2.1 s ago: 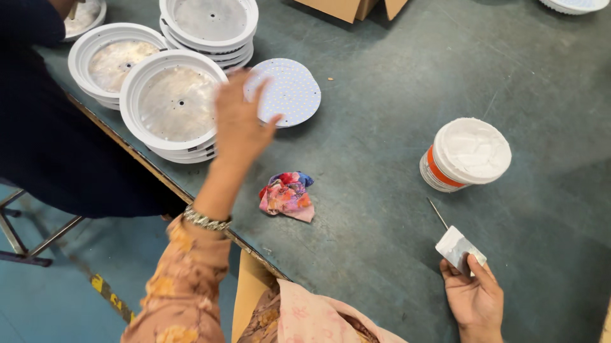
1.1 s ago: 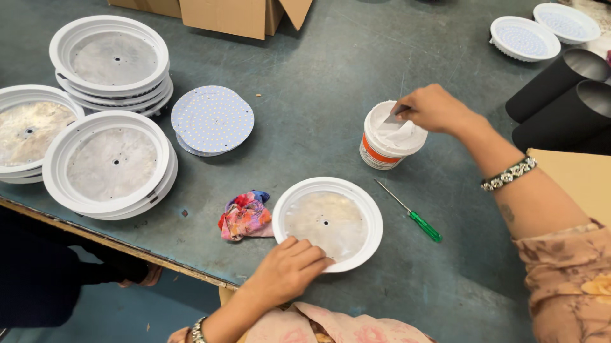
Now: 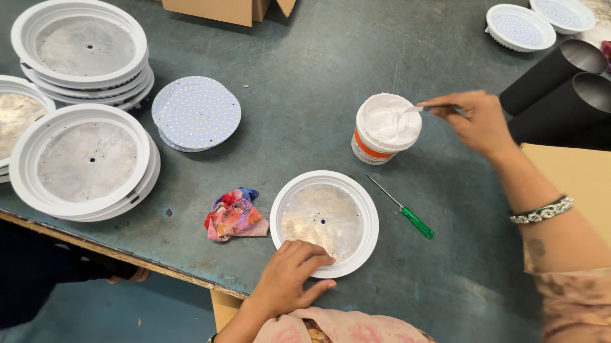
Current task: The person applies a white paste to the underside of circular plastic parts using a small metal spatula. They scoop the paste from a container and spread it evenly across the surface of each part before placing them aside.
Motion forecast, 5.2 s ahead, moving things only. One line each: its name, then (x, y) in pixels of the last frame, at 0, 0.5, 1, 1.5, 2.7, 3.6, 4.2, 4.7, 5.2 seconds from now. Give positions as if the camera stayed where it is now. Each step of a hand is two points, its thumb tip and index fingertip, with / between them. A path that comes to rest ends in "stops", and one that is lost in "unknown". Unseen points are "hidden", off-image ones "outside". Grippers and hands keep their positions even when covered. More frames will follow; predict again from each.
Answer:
round white plastic housing with metal plate: (325, 224) (321, 229) (316, 232) (313, 229) (312, 228) (320, 244) (318, 244) (325, 245) (329, 244)
small metal spatula: (425, 109) (419, 117) (307, 214) (390, 188) (393, 167) (371, 155) (362, 146) (361, 142) (379, 140)
left hand: (331, 284)/(328, 260) (278, 215)/(267, 199) (278, 210)/(277, 205) (277, 209)/(274, 204) (276, 209)/(275, 202) (290, 236)/(282, 234) (289, 236)/(280, 235) (292, 237)/(283, 235) (293, 236)/(285, 233)
right hand: (434, 112)/(426, 104) (423, 120)/(421, 117) (321, 234)/(308, 217) (395, 193)/(393, 186) (398, 164)/(395, 163) (378, 152)/(373, 152) (368, 147)/(371, 144) (368, 146)/(369, 143) (387, 153)/(385, 150)

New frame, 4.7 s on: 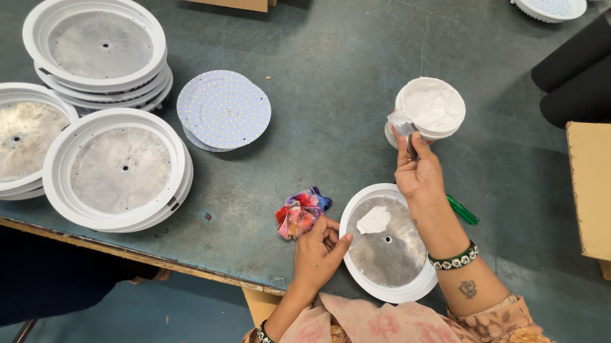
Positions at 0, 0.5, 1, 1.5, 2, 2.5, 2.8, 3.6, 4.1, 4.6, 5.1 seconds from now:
small metal spatula: (406, 130) (425, 126) (412, 206) (403, 225) (415, 221) (416, 209) (387, 210) (362, 225) (365, 215) (350, 229) (369, 263)
left hand: (349, 235)/(338, 234) (349, 233)/(339, 231) (340, 223)/(335, 209) (341, 226)/(338, 209) (339, 222)/(333, 205) (339, 222)/(333, 206) (340, 223)/(333, 206) (336, 221)/(335, 207) stops
right hand: (416, 134)/(414, 130) (436, 139)/(431, 136) (425, 206)/(421, 194) (413, 247)/(406, 229) (432, 223)/(421, 216) (430, 210)/(418, 202) (412, 221)/(392, 212) (375, 224)/(363, 220) (376, 218)/(367, 210) (369, 237)/(355, 229) (402, 274)/(373, 268)

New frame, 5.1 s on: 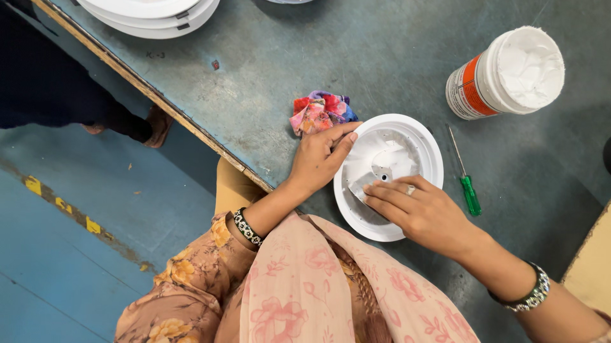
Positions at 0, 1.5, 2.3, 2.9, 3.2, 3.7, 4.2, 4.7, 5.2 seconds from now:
small metal spatula: (365, 188) (406, 156) (376, 161) (367, 143) (351, 184) (381, 179) (375, 214) (393, 142) (407, 198)
left hand: (355, 136)/(359, 124) (348, 138)/(350, 123) (348, 138)/(351, 123) (350, 138)/(352, 123) (350, 137)/(352, 121) (349, 137)/(352, 123) (347, 137)/(350, 124) stops
right hand: (391, 213)/(368, 194) (431, 180)/(406, 165) (396, 186)/(374, 163) (376, 163)/(366, 146) (380, 210)/(353, 188) (406, 193)/(381, 181) (401, 231)/(377, 217) (418, 154)/(400, 147) (433, 209)/(410, 197)

